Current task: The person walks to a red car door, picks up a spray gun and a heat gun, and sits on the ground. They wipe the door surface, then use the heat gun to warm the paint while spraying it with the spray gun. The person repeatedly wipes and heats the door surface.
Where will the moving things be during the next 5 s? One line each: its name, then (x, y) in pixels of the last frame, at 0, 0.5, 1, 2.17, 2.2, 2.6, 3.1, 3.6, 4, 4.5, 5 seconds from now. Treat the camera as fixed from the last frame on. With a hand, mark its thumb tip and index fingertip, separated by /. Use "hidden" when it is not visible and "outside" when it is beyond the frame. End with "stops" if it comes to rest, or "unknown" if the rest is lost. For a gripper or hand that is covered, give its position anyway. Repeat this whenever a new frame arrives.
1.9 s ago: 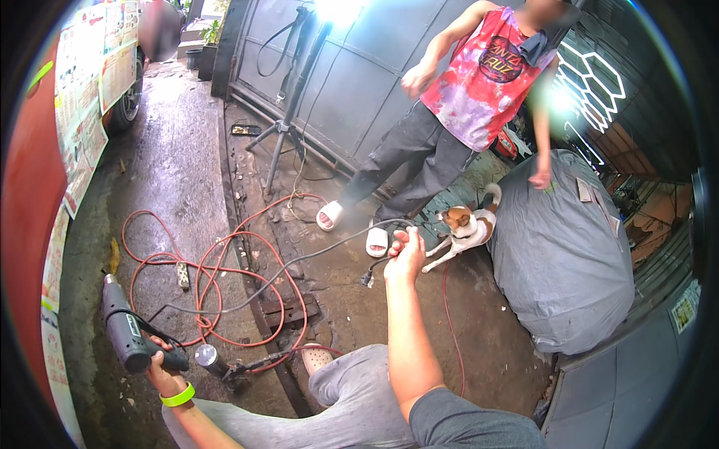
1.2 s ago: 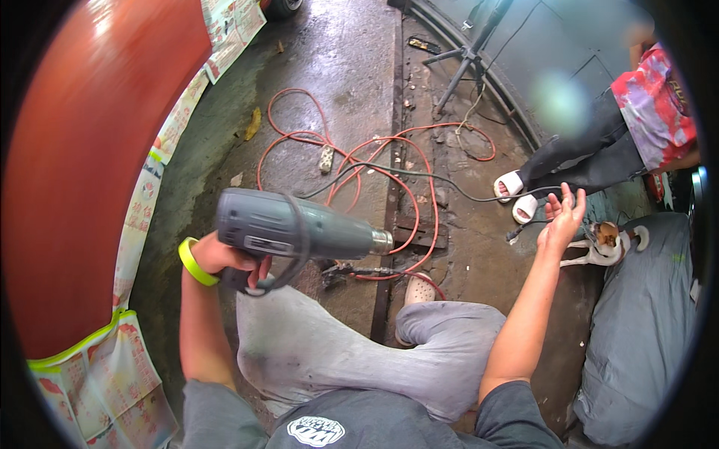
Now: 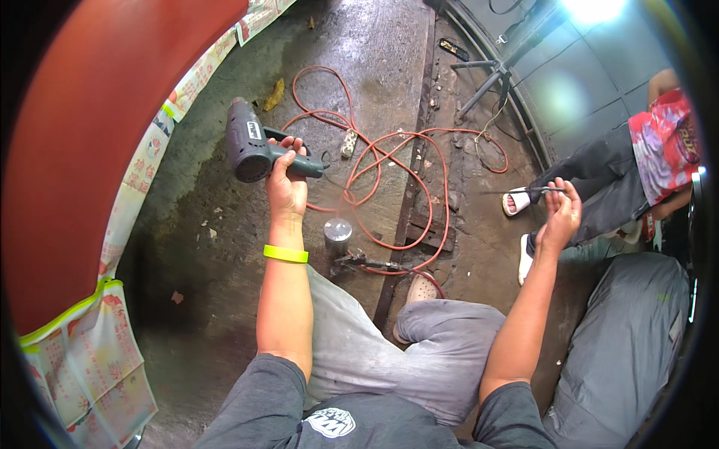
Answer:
dark grey heat gun: (250, 144) (267, 141) (241, 155) (228, 214) (229, 216) (217, 249) (221, 269) (221, 272) (208, 256) (229, 225) (221, 224)
left hand: (291, 154)/(273, 139) (304, 159)/(286, 139) (290, 179)/(267, 155) (298, 232)/(256, 201) (297, 234)/(257, 204) (285, 251)/(253, 237) (280, 266)/(255, 251) (280, 268)/(254, 255) (272, 260)/(234, 235) (255, 238)/(247, 226) (239, 242)/(242, 241)
right hand: (566, 190)/(566, 182) (542, 164)/(549, 147) (443, 117)/(439, 107) (390, 163)/(390, 161) (390, 166)/(391, 163) (369, 140)/(370, 140) (362, 138)/(365, 136) (346, 135)/(348, 136) (347, 150)/(348, 144) (368, 277)/(360, 262) (367, 271)/(351, 263)

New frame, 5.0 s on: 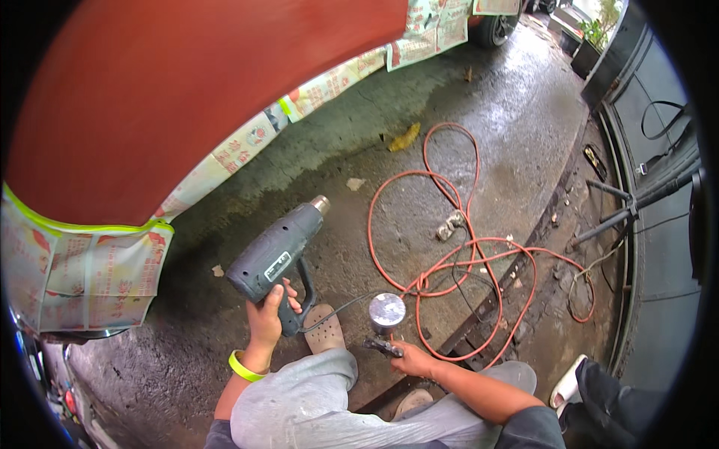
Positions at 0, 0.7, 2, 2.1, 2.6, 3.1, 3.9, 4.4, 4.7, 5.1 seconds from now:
dark grey heat gun: (276, 251) (301, 247) (335, 215) (342, 207) (340, 155) (306, 153) stops
paint spray gun with metal cup: (383, 331) (501, 259) (491, 267) (494, 267) (514, 268) (522, 262) (534, 266) (515, 248) (539, 256) (600, 286)
left hand: (277, 285)/(284, 281) (307, 272)/(309, 273) (330, 241)/(322, 221) (338, 232)/(329, 212) (348, 176)/(338, 164) (323, 170)/(305, 159) unknown
right hand: (392, 362)/(385, 345) (475, 293)/(473, 278) (466, 296)/(462, 288) (470, 295)/(467, 287) (488, 299)/(492, 285) (497, 295)/(500, 280) (509, 277)/(499, 280) (509, 280)/(491, 278) (529, 283)/(516, 272) (574, 298)/(564, 290)

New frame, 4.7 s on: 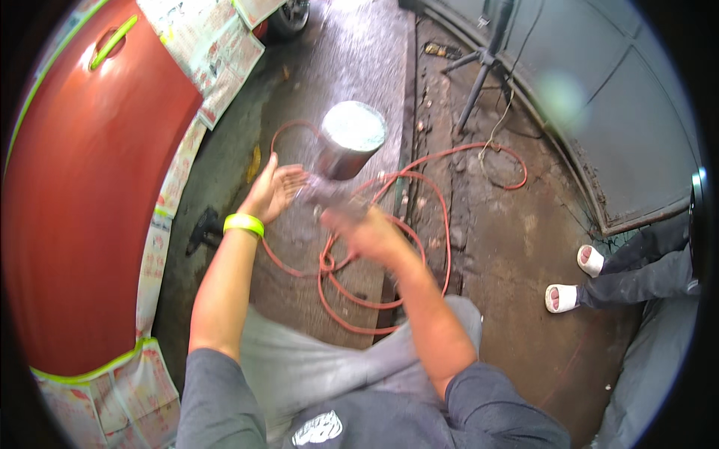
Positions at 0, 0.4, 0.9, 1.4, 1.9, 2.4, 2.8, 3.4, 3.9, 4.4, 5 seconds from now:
paint spray gun with metal cup: (337, 185) (389, 168) (263, 177) (145, 135) (122, 155) (139, 160) (133, 164) (145, 168) (146, 154) (169, 168) (163, 170)
left hand: (273, 154)/(302, 168) (387, 297)/(393, 300) (423, 325)/(428, 325) (348, 317)/(379, 319) (181, 287)/(190, 277) (154, 289)/(170, 284) (83, 178)/(66, 151) (137, 152)/(132, 124) (110, 108)/(98, 87) (175, 180)/(171, 156) (169, 236)/(167, 208)
right hand: (326, 214)/(326, 212) (369, 195)/(376, 192) (251, 217)/(271, 205) (139, 171)/(158, 167) (112, 179)/(137, 172) (132, 189)/(146, 182) (125, 190)/(146, 190) (136, 194)/(159, 190) (136, 179)/(154, 181) (154, 195)/(181, 197) (154, 195)/(174, 194)

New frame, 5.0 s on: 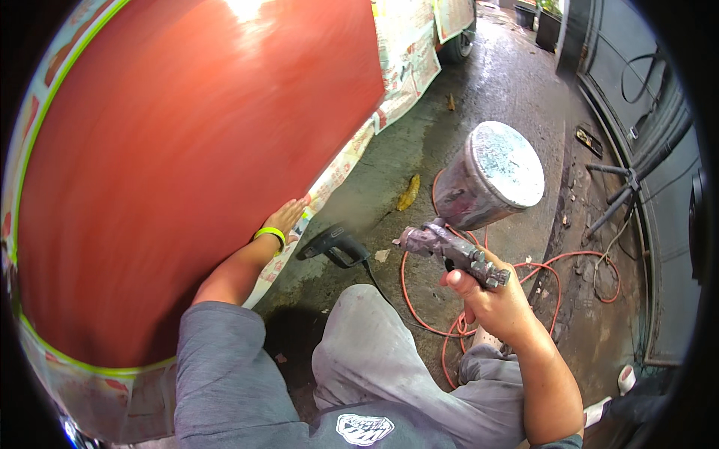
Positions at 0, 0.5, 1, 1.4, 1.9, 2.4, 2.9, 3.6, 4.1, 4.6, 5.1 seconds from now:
paint spray gun with metal cup: (455, 233) (425, 226) (439, 230) (434, 241) (417, 236) (407, 232) (399, 265) (420, 218) (409, 222) (407, 228) (418, 223)
left hand: (296, 240)/(304, 207) (283, 188)/(289, 148) (309, 130)/(310, 93) (321, 164)/(328, 134) (236, 311)/(230, 282) (335, 390)/(352, 385) (213, 357)/(185, 363) unknown
right hand: (446, 274)/(453, 270) (419, 264)/(427, 260) (430, 269)/(438, 265) (424, 277)/(440, 278) (425, 275)/(425, 265) (421, 273)/(417, 266) (414, 311)/(411, 289) (436, 250)/(423, 246) (428, 255)/(418, 250) (421, 259)/(406, 252) (430, 259)/(426, 255)

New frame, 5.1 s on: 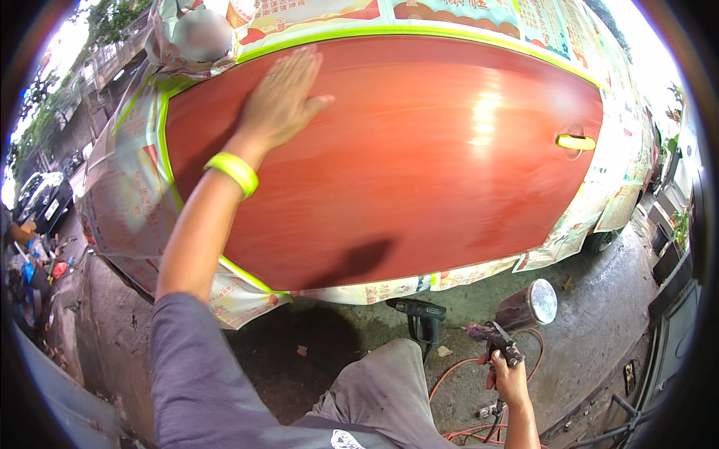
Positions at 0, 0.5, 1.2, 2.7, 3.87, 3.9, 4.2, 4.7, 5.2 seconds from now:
paint spray gun with metal cup: (503, 331) (514, 331) (494, 122) (499, 305) (578, 353) (580, 356) (593, 340) (585, 166) (593, 188)
left hand: (326, 96)/(317, 54) (393, 89)/(364, 45) (221, 127)/(212, 87) (371, 146)/(341, 94) (418, 299)/(427, 271) (409, 312)/(414, 284) (390, 387)/(386, 359) (387, 401)/(390, 352) (385, 399)/(386, 350)
right hand: (495, 352)/(492, 351) (505, 351)/(499, 349) (526, 141)/(481, 166) (494, 329)/(481, 329) (573, 371)/(557, 364) (572, 373)/(558, 366) (587, 357)/(572, 350) (576, 170)/(570, 178) (584, 194)/(577, 199)

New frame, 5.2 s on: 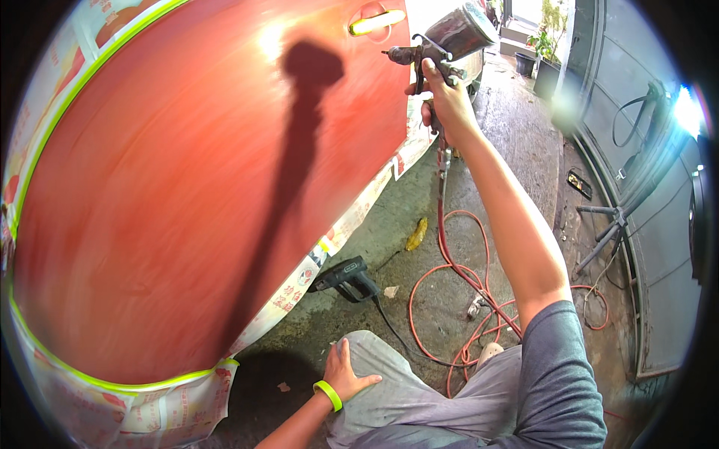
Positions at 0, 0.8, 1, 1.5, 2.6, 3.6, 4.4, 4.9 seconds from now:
dark grey heat gun: (343, 275) (341, 274) (339, 274) (345, 275) (393, 311) (313, 341) outside (214, 413)
paint spray gun with metal cup: (433, 51) (571, 259) (652, 314) (623, 355) (516, 275) (459, 290) (462, 280) (458, 284)
left hand: (379, 380)/(341, 340) (372, 291)/(361, 292) (370, 279)/(357, 286) (369, 283)/(356, 287) (424, 349)/(418, 322) (339, 372)/(331, 357) outside (277, 426)/(252, 410)
right hand: (424, 63)/(419, 73) (578, 291)/(571, 279) (650, 348)/(646, 336) (615, 378)/(612, 379) (510, 293)/(508, 297) (458, 310)/(457, 305) (465, 298)/(459, 298) (462, 302)/(455, 296)

